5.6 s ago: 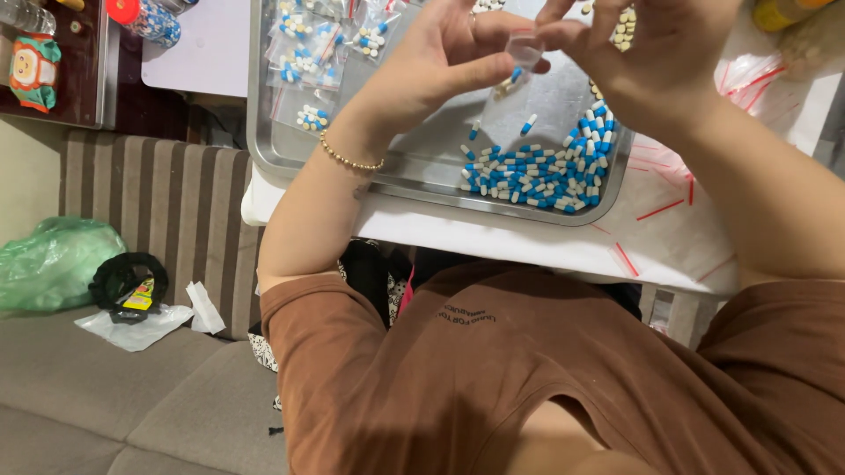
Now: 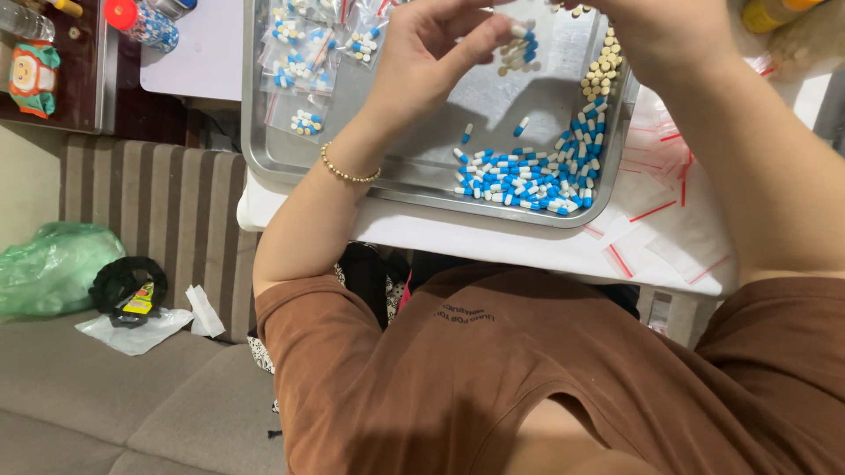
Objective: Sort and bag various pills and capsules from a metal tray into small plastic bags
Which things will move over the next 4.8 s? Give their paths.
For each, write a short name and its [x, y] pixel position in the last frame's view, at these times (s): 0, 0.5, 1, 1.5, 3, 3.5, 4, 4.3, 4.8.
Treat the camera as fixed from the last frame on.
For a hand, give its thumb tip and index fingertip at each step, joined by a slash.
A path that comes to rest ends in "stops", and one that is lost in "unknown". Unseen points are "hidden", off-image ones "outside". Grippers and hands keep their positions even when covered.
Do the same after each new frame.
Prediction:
small clear zip bag of mixed pills: [519, 45] [504, 75] [511, 74] [502, 85] hidden hidden hidden hidden hidden
small clear zip bag with red seal: hidden hidden hidden hidden hidden hidden hidden [501, 9] [483, 66]
left hand: [503, 27]/[512, 20] [505, 33]/[511, 29] [502, 29]/[519, 30] [509, 41]/[512, 49] unknown

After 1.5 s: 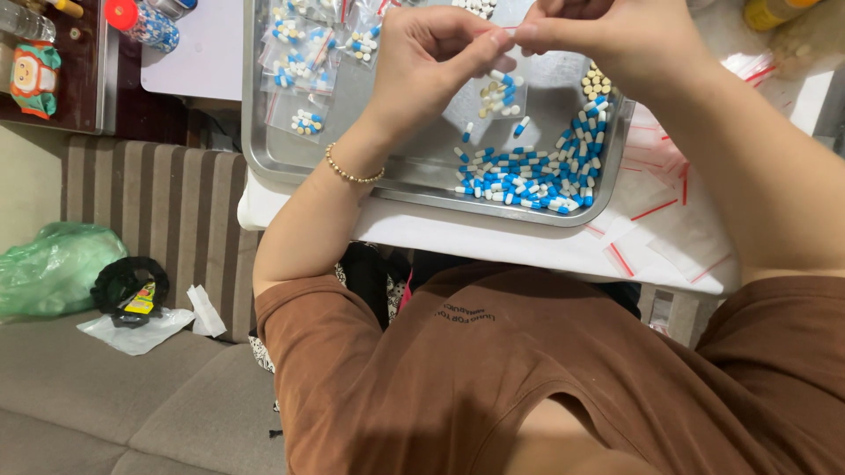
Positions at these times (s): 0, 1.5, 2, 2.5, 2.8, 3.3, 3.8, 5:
small clear zip bag with red seal: hidden hidden hidden hidden [499, 5] [482, 63] [486, 56] hidden
right hand: [514, 37]/[533, 32] [639, 100]/[649, 33] [668, 79]/[665, 71] outside outside [483, 45]/outside [491, 21]/outside [514, 34]/outside

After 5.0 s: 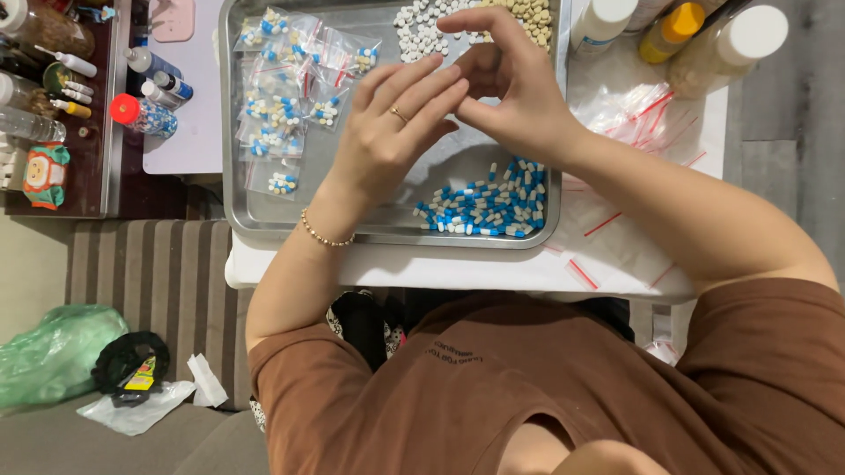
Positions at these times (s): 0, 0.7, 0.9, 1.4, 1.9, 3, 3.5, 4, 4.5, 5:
small clear zip bag with red seal: hidden hidden hidden [371, 75] [407, 90] [423, 107] [402, 88] [407, 91] [423, 110] [421, 108]
blue and white capsule: hidden hidden hidden hidden hidden hidden hidden hidden [457, 100] [436, 101]
left hand: [455, 108]/[463, 83] [469, 132]/[479, 109] [461, 134]/[479, 116] [411, 73]/[347, 16] [437, 107]/[401, 30] [456, 124]/[409, 33] [432, 94]/[377, 28] [435, 97]/[380, 27] [454, 127]/[420, 39] [454, 122]/[407, 36]
right hand: [453, 96]/[443, 33] [443, 114]/[433, 66] [442, 110]/[435, 73] [485, 209]/[462, 187] [485, 173]/[475, 178] [445, 100]/[450, 94] [486, 188]/[466, 183] [473, 175]/[475, 170] [473, 101]/[471, 101] [448, 103]/[449, 101]

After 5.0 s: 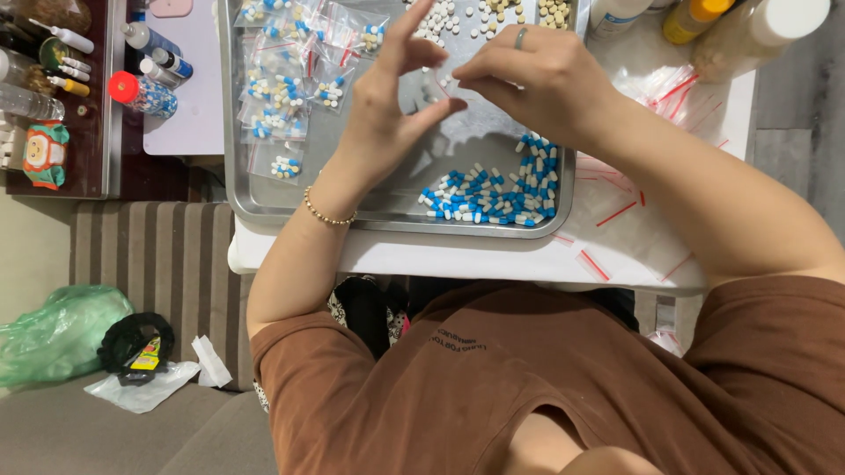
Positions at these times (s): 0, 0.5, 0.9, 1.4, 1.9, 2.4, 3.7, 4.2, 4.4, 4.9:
small clear zip bag with red seal: [433, 87] [417, 72] [417, 68] [431, 78] [444, 88] [443, 71] [421, 22] [440, 75] [442, 74] [446, 75]
left hand: [466, 102]/[421, 7] [447, 80]/[391, 3] [448, 75]/outside [461, 92]/outside [477, 108]/[424, 7] [479, 104]/[406, 2] [427, 37]/outside [463, 93]/[454, 37] stops
right hand: [462, 81]/[463, 80] [492, 183]/[476, 179] [501, 169]/[476, 176] [491, 116]/[474, 130] [458, 72]/[466, 70] [497, 16]/[497, 23] [509, 7]/[512, 3] unknown

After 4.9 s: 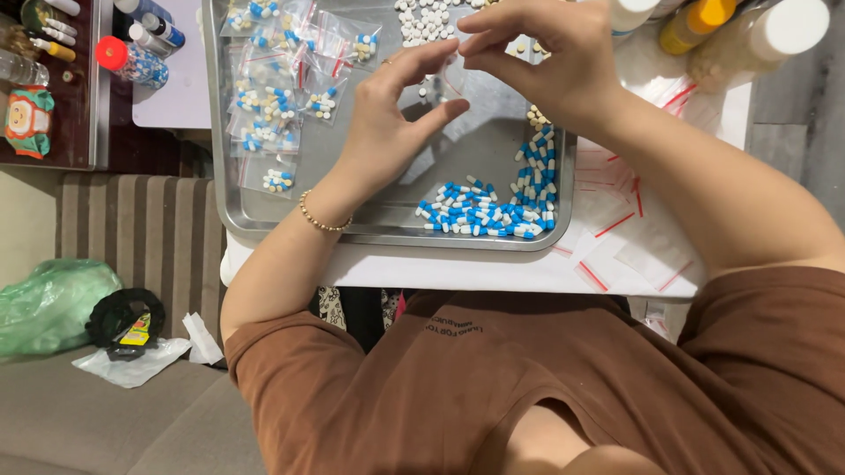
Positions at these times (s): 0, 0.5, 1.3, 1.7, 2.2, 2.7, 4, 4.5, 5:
small clear zip bag with red seal: [444, 83] [437, 74] [439, 78] [447, 82] [442, 78] [443, 79] [434, 59] [426, 51] [431, 63]
left hand: [466, 101]/[457, 44] [461, 93]/[442, 29] [460, 95]/[446, 35] [470, 101]/[458, 40] [463, 94]/[452, 36] [465, 98]/[454, 41] [451, 79]/[433, 23] [448, 73]/[422, 17] [448, 81]/[428, 32]
right hand: [464, 53]/[467, 26] [508, 32]/[503, 19] [503, 21]/outside [461, 68]/[461, 66] [503, 45]/[487, 33] [518, 35]/[498, 9] outside [514, 6]/[532, 0] [451, 89]/[451, 88]

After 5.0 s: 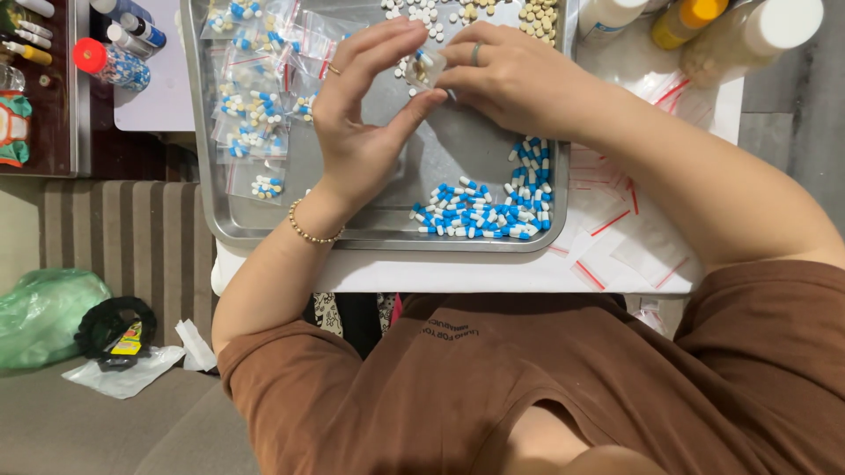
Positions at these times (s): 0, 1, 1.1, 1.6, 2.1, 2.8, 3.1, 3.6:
small clear zip bag with red seal: [422, 69] [437, 91] [434, 88] [376, 26] [406, 47] [414, 56] stops
left hand: [441, 86]/[419, 36] [455, 104]/[442, 54] [454, 101]/[441, 51] [396, 47]/[364, 7] [423, 65]/[396, 14] [430, 70]/[407, 22] stops
right hand: [444, 91]/[443, 89] [450, 64]/[450, 35] [455, 48]/[450, 22] [455, 110]/[434, 109] [461, 46]/[455, 40] [452, 86]/[440, 68] [454, 88]/[455, 79] [457, 92]/[454, 79]

